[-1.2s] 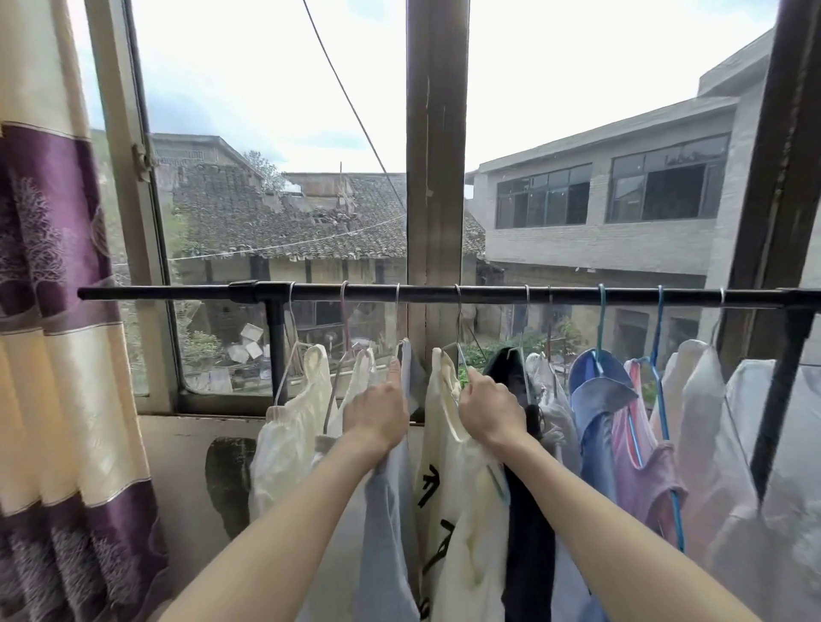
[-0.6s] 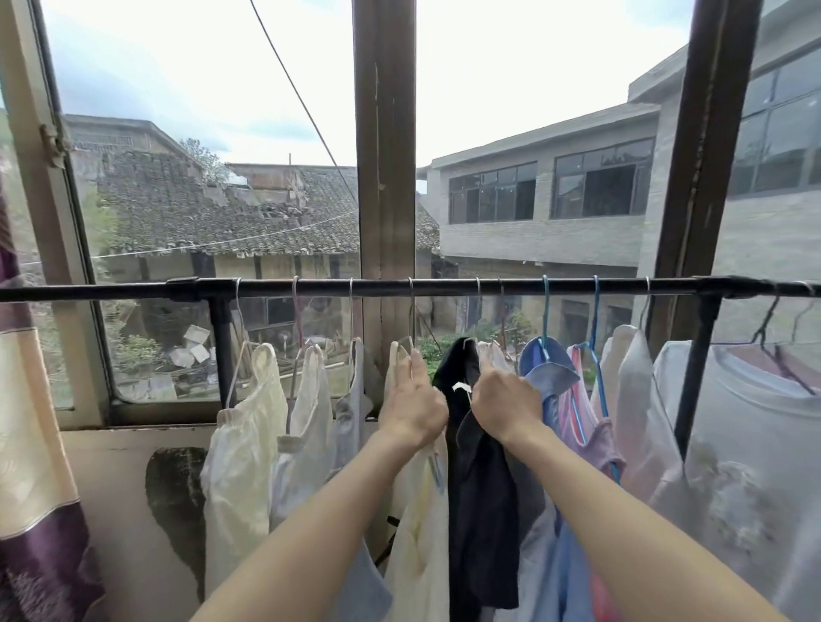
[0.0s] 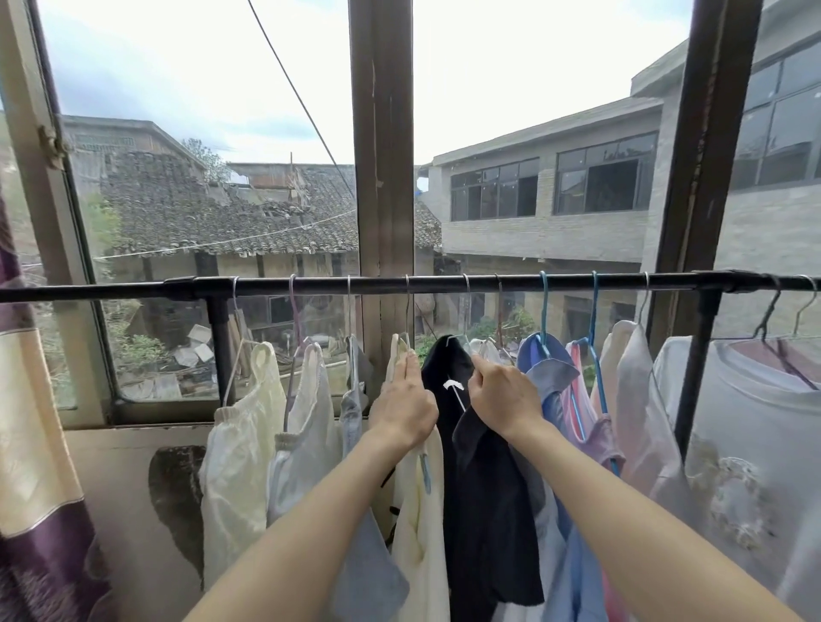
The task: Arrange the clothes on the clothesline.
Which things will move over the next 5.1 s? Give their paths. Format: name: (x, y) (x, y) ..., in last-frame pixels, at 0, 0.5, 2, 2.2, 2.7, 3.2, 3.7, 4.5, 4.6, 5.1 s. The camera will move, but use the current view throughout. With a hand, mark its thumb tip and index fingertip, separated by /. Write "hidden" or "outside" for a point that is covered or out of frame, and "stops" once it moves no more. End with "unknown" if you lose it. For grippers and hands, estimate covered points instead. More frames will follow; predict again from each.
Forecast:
cream printed top on hanger: (418, 507) (436, 451) stops
black shirt on hanger: (485, 487) (486, 491) (501, 439) stops
white ruffled blouse on hanger: (541, 507) (541, 507) (574, 500) (582, 488) (571, 492) (544, 433) stops
blue collared shirt on hanger: (564, 475) (596, 484) (637, 483) (648, 481) (633, 485) (614, 482) (602, 488) (615, 487) (603, 432) (603, 432)
pink tank top on hanger: (593, 442) (593, 442) (593, 442) (593, 442) (593, 442) (683, 470) (687, 473) (704, 473) (717, 472) (695, 477)
pale pink blouse on hanger: (641, 430) (641, 430) (641, 430) (641, 430) (641, 430) (641, 430) (641, 430) (641, 430) (669, 498) (666, 471)
left hand: (421, 384)/(412, 350) (497, 384)/(482, 350) (557, 386)/(530, 345) (553, 384)/(530, 343) (550, 384)/(531, 344) (627, 377)/(605, 342) (625, 384)/(603, 354) (646, 384)/(629, 343) (668, 383)/(656, 343) (689, 389)/(675, 363)
right hand: (479, 369)/(473, 367) (538, 373)/(534, 368) (638, 372)/(625, 349) (636, 368)/(621, 353) (607, 370)/(589, 361) (647, 364)/(637, 349) (690, 382)/(665, 355) (679, 364)/(664, 370) (704, 359)/(693, 349) (747, 386)/(730, 390)

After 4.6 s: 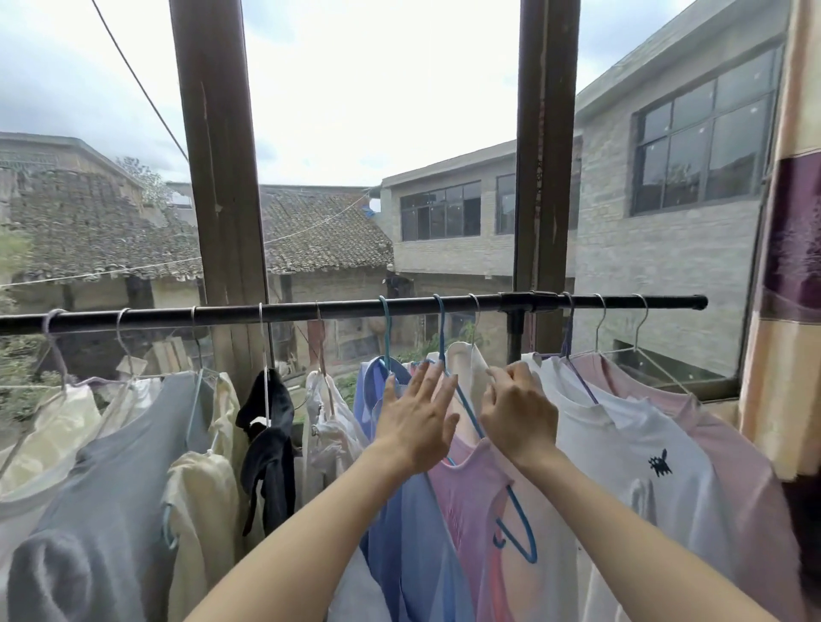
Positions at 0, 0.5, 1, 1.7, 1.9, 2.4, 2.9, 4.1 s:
pink tank top on hanger: (472, 500) (462, 505) (447, 513) (490, 485) stops
pale pink blouse on hanger: (536, 513) (532, 484) (527, 493) (527, 488) (539, 508) (540, 507) (529, 490) (529, 490)
white embellished top on hanger: (593, 468) (593, 468) (593, 468) (616, 488) (658, 483) (654, 485) (644, 490) (605, 493)
white shirt with black logo: (677, 485) (677, 485) (677, 485) (677, 485) (677, 485) (677, 485) (704, 495) (715, 488)
dusty pink shirt on hanger: (744, 487) (744, 487) (744, 487) (744, 487) (744, 487) (744, 487) (744, 487) (771, 494)
left hand: (455, 407)/(453, 366) (476, 412)/(476, 385) (469, 413)/(470, 388) (544, 394)/(521, 353) (541, 406)/(514, 362) (536, 405)/(512, 361) (601, 388)/(575, 352) (654, 393)/(634, 357)
right hand: (491, 381)/(490, 370) (540, 404)/(532, 408) (530, 408)/(523, 408) (594, 397)/(594, 376) (602, 401)/(586, 353) (596, 395)/(575, 355) (640, 384)/(628, 380) (677, 378)/(670, 368)

